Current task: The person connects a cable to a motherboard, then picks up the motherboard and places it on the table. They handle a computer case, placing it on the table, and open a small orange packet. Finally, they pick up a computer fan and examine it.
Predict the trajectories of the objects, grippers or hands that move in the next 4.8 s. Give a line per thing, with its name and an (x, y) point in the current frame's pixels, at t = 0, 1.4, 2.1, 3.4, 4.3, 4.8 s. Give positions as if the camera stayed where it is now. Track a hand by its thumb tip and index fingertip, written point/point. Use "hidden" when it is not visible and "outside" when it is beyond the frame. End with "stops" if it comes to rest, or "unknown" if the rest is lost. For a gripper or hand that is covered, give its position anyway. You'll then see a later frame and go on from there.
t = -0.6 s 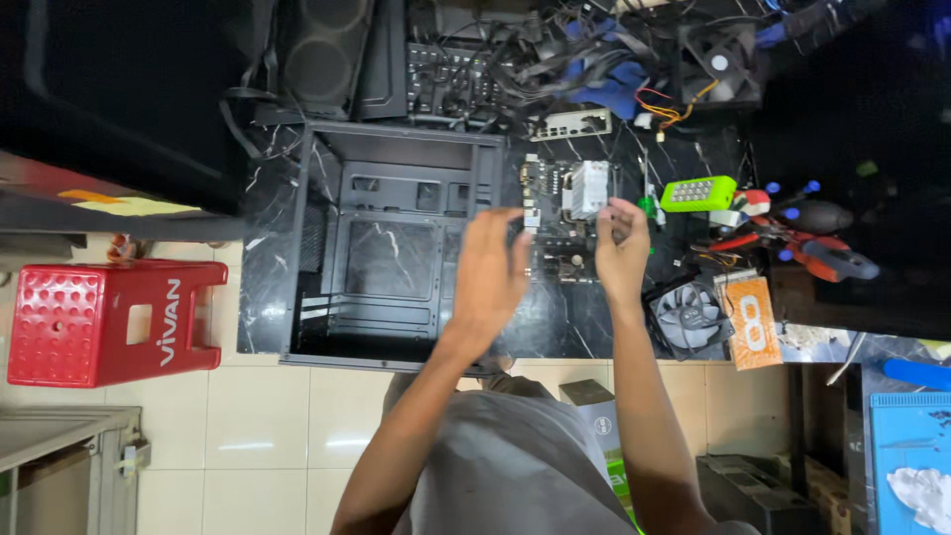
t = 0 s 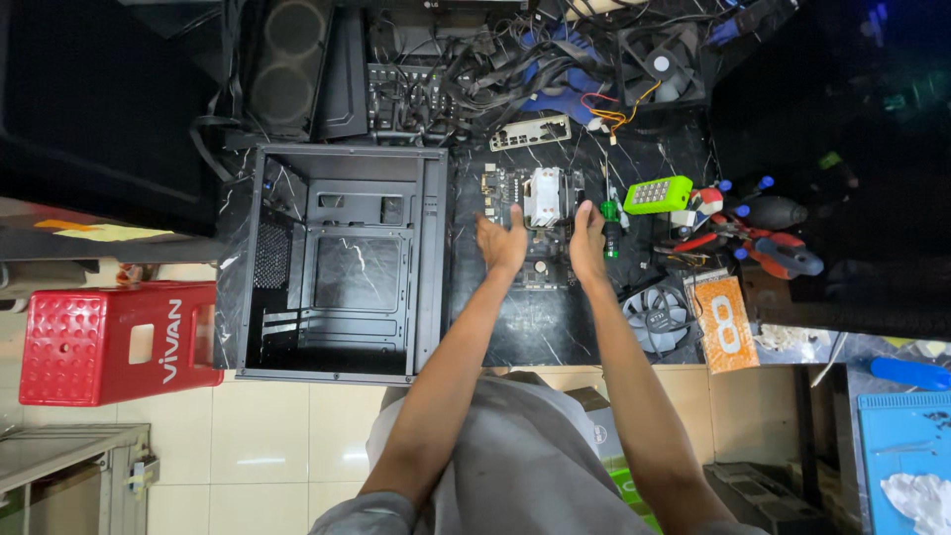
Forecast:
black computer fan with white blades: (655, 318) (655, 318) (655, 318) (654, 352) (570, 323) (497, 407)
left hand: (524, 211)/(478, 222) (454, 214)/(433, 183) (466, 340)/(467, 297) (690, 398)/(636, 340) (538, 314)/(556, 341) (417, 487)/(559, 386)
right hand: (587, 205)/(593, 213) (477, 225)/(493, 204) (463, 286)/(465, 282) (641, 391)/(673, 375) (686, 337)/(650, 299) (591, 375)/(571, 340)

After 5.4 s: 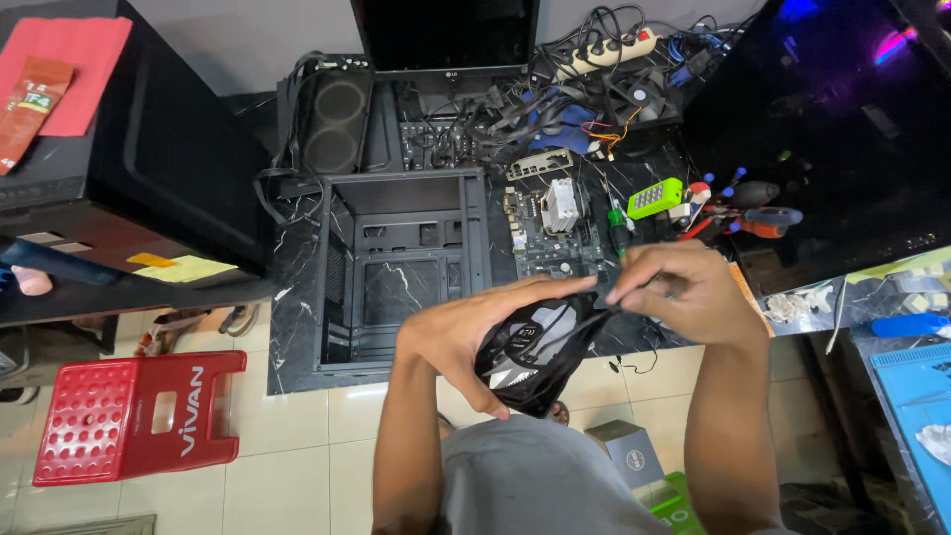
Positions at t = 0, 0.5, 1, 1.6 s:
black computer fan with white blades: (538, 346) (552, 351) (553, 336) (559, 298)
left hand: (509, 428)/(592, 283) (542, 441)/(571, 266) (550, 428)/(569, 270) (585, 363)/(574, 313)
right hand: (614, 310)/(608, 310) (607, 287)/(612, 283) (648, 324)/(649, 314) (643, 340)/(654, 335)

